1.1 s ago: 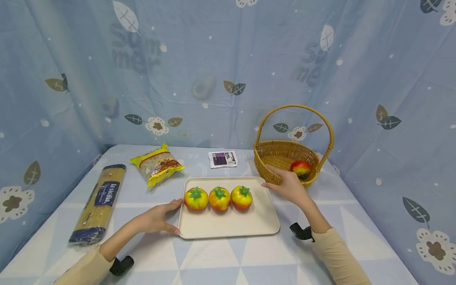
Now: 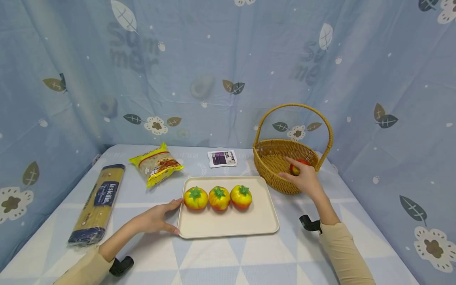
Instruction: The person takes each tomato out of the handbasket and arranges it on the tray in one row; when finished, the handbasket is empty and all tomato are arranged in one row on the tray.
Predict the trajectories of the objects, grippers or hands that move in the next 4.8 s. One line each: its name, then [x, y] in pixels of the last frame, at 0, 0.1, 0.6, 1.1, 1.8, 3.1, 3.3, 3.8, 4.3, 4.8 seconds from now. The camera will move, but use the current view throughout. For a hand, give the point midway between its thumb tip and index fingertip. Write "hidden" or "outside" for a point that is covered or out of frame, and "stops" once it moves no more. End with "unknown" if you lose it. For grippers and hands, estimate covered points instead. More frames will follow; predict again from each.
red and yellow tomato: [299, 169] [299, 169] [299, 169] [299, 169] [297, 167] [295, 165] [295, 165] [293, 165] [292, 161] [292, 158]
right hand: [281, 166] [282, 166] [288, 163] [291, 163] [291, 160] [288, 156] [288, 157] [288, 161] [288, 159] [288, 156]

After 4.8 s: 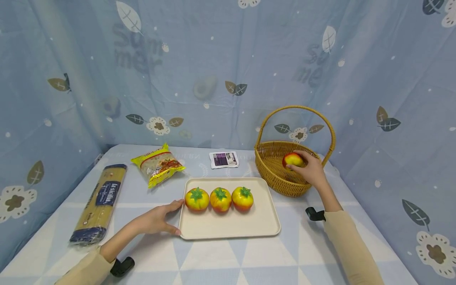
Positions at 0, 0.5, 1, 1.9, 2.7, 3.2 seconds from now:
red and yellow tomato: [294, 162] [292, 165] [280, 176] [267, 201] [265, 199] [264, 197]
right hand: [290, 159] [290, 162] [278, 175] [262, 197] stops

